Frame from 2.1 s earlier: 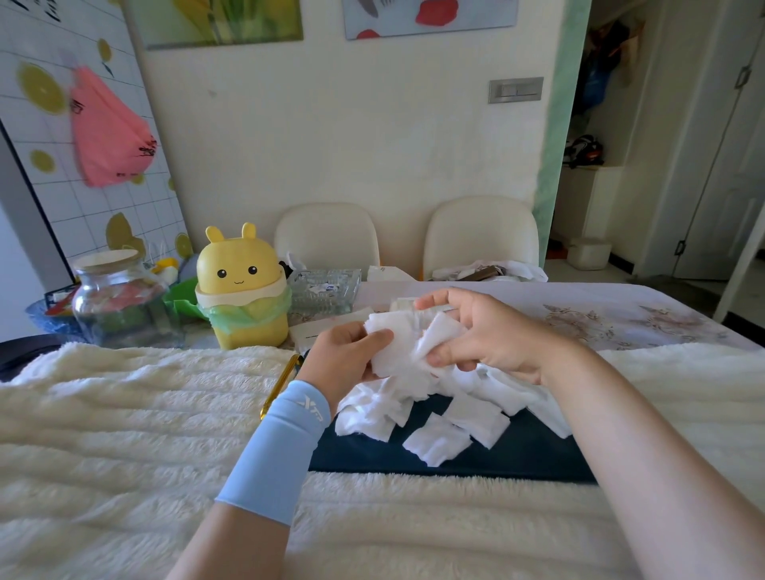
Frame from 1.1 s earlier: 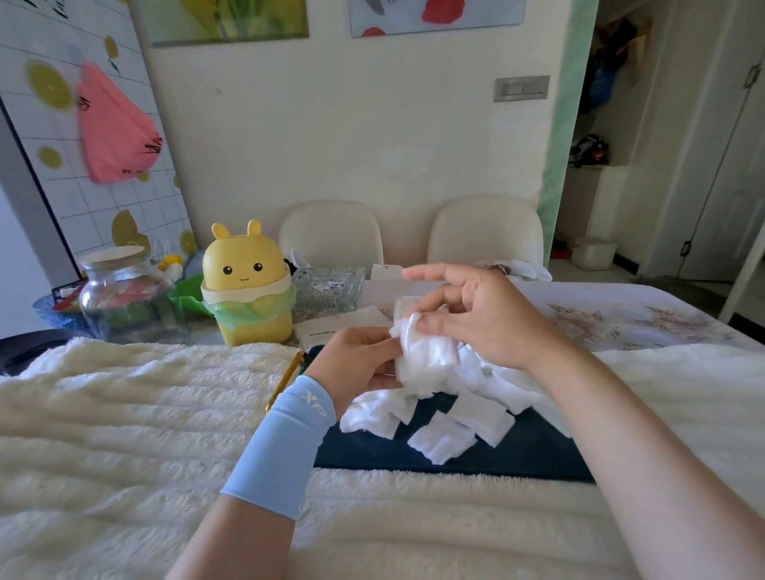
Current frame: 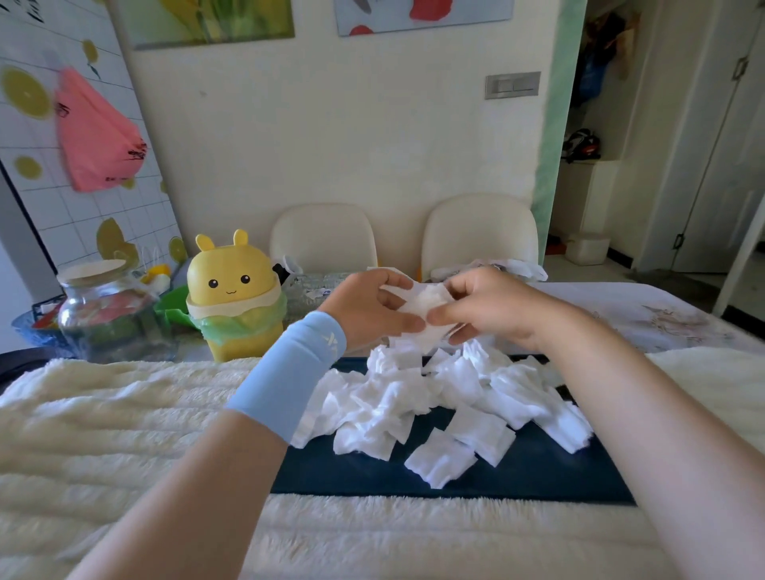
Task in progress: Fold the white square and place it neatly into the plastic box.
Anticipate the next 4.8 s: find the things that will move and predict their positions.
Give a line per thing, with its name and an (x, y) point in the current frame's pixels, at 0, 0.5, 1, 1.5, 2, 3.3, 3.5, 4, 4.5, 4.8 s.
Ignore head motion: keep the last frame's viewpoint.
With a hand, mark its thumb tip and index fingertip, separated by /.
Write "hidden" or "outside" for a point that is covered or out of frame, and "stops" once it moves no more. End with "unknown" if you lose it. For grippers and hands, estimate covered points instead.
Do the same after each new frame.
stack of white cotton squares: (423, 313) (406, 309) (401, 320) (396, 325) hidden hidden hidden hidden hidden hidden
stack of white cotton squares: hidden hidden hidden hidden hidden (409, 347) (400, 336) (389, 349) (404, 352) (409, 362)
white cotton square: hidden hidden hidden hidden hidden hidden (440, 367) (456, 333) (434, 353) (430, 353)
left hand: (421, 326)/(413, 290) (386, 311)/(397, 310) (379, 318)/(396, 312) (384, 320)/(398, 314) (399, 320)/(405, 316) (410, 337)/(403, 345) (397, 327)/(393, 336) (389, 338)/(388, 333) (405, 329)/(413, 336) (402, 342)/(415, 343)
right hand: (428, 319)/(423, 312) (410, 306)/(412, 308) (420, 327)/(426, 317) (409, 325)/(407, 331) (423, 311)/(408, 317) (415, 318)/(414, 326) (427, 365)/(424, 340) (452, 313)/(451, 320) (426, 340)/(426, 334) (424, 343)/(428, 333)

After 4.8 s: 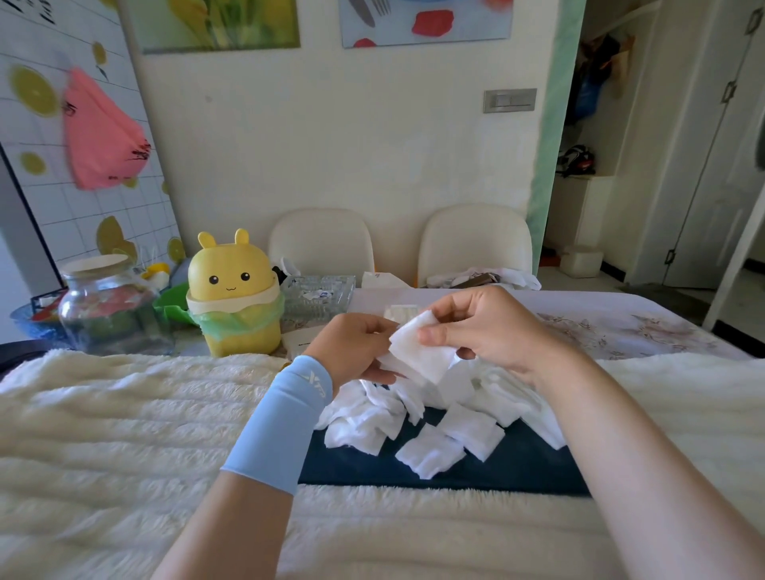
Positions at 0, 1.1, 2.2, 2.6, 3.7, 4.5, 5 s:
stack of white cotton squares: (403, 358) (410, 333) (423, 336) (388, 325) (412, 327) (398, 323) (417, 326)
white cotton square: (423, 347) (415, 333) hidden hidden hidden hidden hidden
white cotton square: hidden hidden hidden hidden (420, 323) (451, 290) (421, 325)
left hand: (396, 338)/(409, 339) (407, 334)/(413, 328) (412, 311)/(427, 326) (385, 336)/(386, 323) (397, 324)/(409, 326) (389, 315)/(392, 322) (402, 313)/(416, 320)
right hand: (417, 338)/(421, 328) (431, 314)/(423, 319) (421, 326)/(424, 310) (427, 359)/(414, 345) (424, 324)/(423, 314) (460, 277)/(458, 285) (418, 308)/(424, 308)

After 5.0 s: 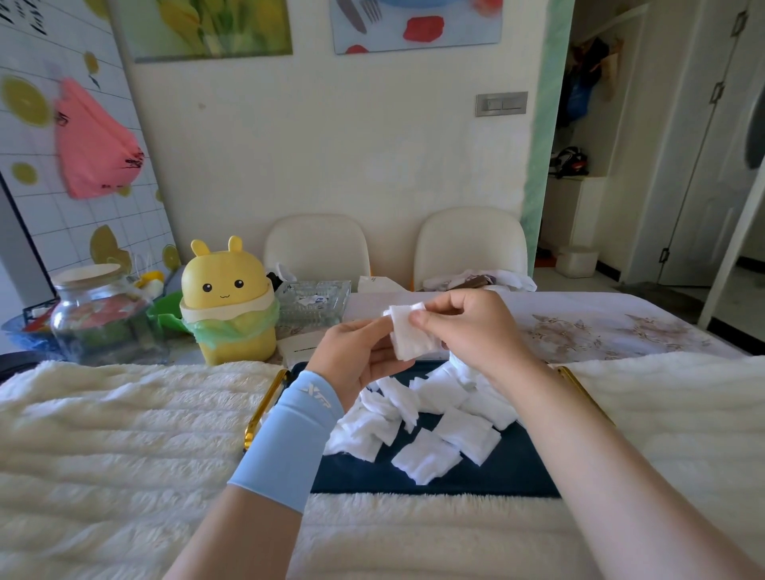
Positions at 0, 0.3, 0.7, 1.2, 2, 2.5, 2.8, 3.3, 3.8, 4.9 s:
stack of white cotton squares: (411, 331) (408, 334) (381, 333) (365, 325) (415, 337) (404, 330) (415, 328) (416, 337) (419, 342) (405, 322)
white cotton square: hidden hidden (432, 392) (435, 358) (426, 320) (447, 314) (419, 325) hidden hidden hidden
left hand: (395, 318)/(410, 325) (406, 339)/(410, 333) (383, 340)/(379, 332) (361, 324)/(364, 330) (398, 320)/(413, 327) (403, 340)/(404, 336) (397, 326)/(411, 330) (397, 327)/(409, 331) (411, 351)/(401, 318) (390, 329)/(392, 322)
right hand: (412, 312)/(417, 312) (415, 312)/(427, 296) (449, 388)/(418, 354) (433, 346)/(430, 336) (427, 312)/(422, 304) (444, 308)/(444, 302) (410, 321)/(423, 321) (411, 339)/(431, 335) (416, 337)/(409, 323) (424, 338)/(432, 328)

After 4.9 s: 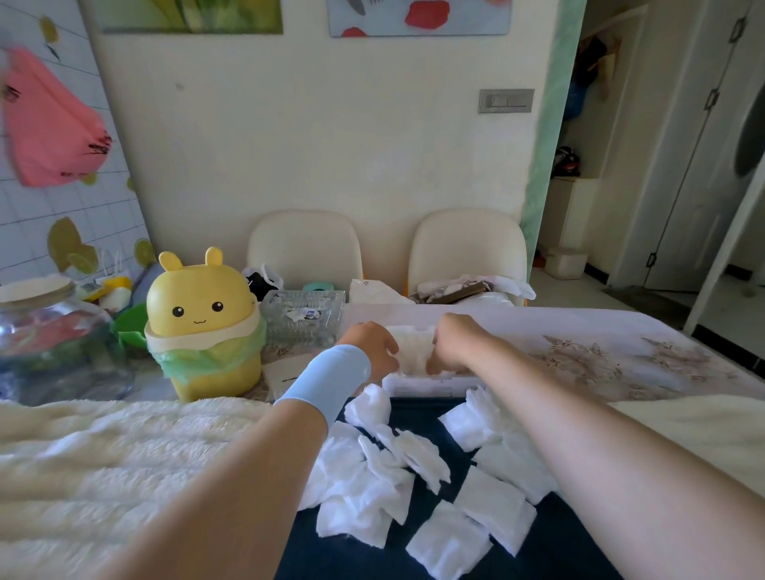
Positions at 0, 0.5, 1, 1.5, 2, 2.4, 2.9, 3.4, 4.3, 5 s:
stack of white cotton squares: hidden hidden hidden hidden hidden hidden hidden (508, 413) (392, 417) (417, 426)
left hand: (394, 359)/(396, 349) (389, 357)/(394, 346) (396, 353)/(407, 335) (396, 360)/(408, 340) (454, 421)/(442, 403) (468, 463)/(432, 401) (545, 463)/(541, 448) (514, 391)/(507, 392) (382, 410)/(386, 411) (395, 395)/(414, 414)
right hand: (432, 369)/(442, 358) (403, 370)/(419, 365) (431, 345)/(420, 365) (440, 356)/(415, 362) (459, 434)/(460, 408) (481, 440)/(483, 422) (608, 529)/(607, 506) (530, 416)/(537, 424) (457, 399)/(440, 368) (402, 421)/(412, 385)

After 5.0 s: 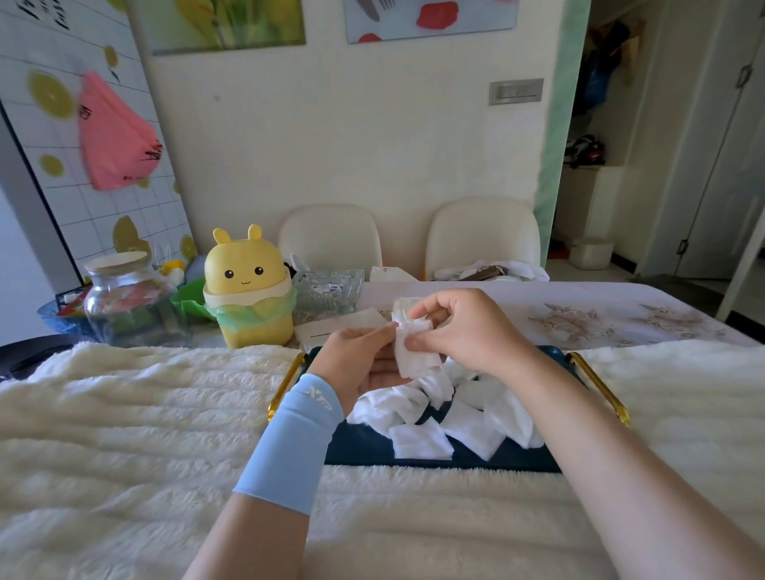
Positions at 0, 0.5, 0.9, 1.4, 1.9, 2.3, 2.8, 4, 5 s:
stack of white cotton squares: (415, 347) (408, 341) (391, 328) (404, 331) (403, 337) (380, 337) (376, 335) (389, 325) (415, 337)
white cotton square: (421, 440) (421, 440) (421, 440) (421, 440) (421, 440) (420, 443) (417, 365) (421, 326) hidden
left hand: (397, 323)/(413, 341) (400, 333)/(408, 334) (381, 321)/(389, 326) (385, 320)/(401, 328) (401, 339)/(407, 336) (380, 339)/(381, 334) (375, 327)/(380, 330) (375, 316)/(382, 319) (407, 332)/(413, 340)
right hand: (402, 340)/(410, 315) (414, 331)/(413, 323) (439, 313)/(435, 310) (416, 321)/(414, 319) (417, 332)/(417, 327) (415, 447)/(401, 426) (407, 357)/(412, 349) (424, 321)/(426, 320) (421, 330)/(414, 329)

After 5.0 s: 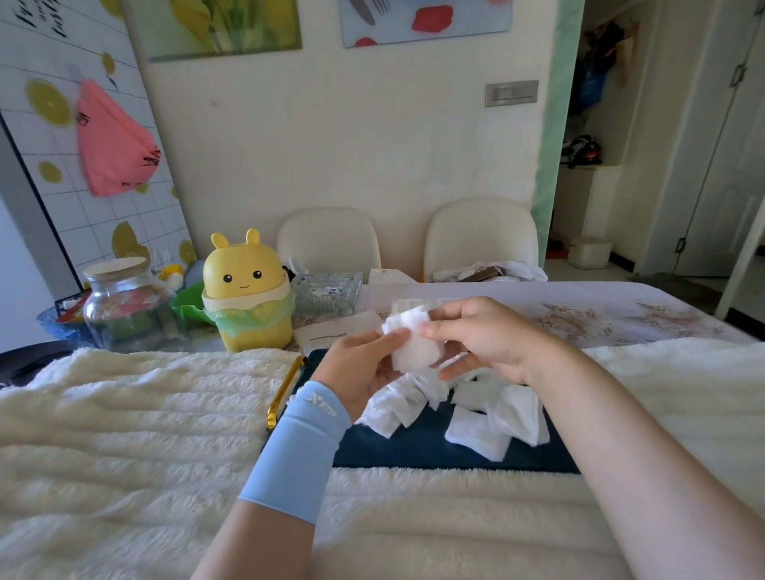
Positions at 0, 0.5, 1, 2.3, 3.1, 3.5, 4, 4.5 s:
stack of white cotton squares: (412, 338) (394, 341) (388, 343) (415, 329) (414, 344) (402, 344) stops
white cotton square: (479, 433) (478, 438) (432, 363) (420, 327) hidden hidden hidden hidden
white cotton square: (520, 414) (520, 414) (520, 414) (520, 414) (520, 414) (520, 414) (512, 419) (486, 391)
left hand: (404, 334)/(411, 341) (388, 336)/(392, 341) (385, 336)/(388, 341) (408, 356)/(422, 336) (412, 345)/(422, 345) (402, 348)/(405, 345) stops
right hand: (418, 331)/(412, 331) (482, 443)/(450, 420) (426, 376)/(426, 347) (415, 302)/(413, 294) (406, 322)/(413, 301) (482, 405)/(474, 384) (452, 391)/(457, 387) (482, 383)/(473, 364)

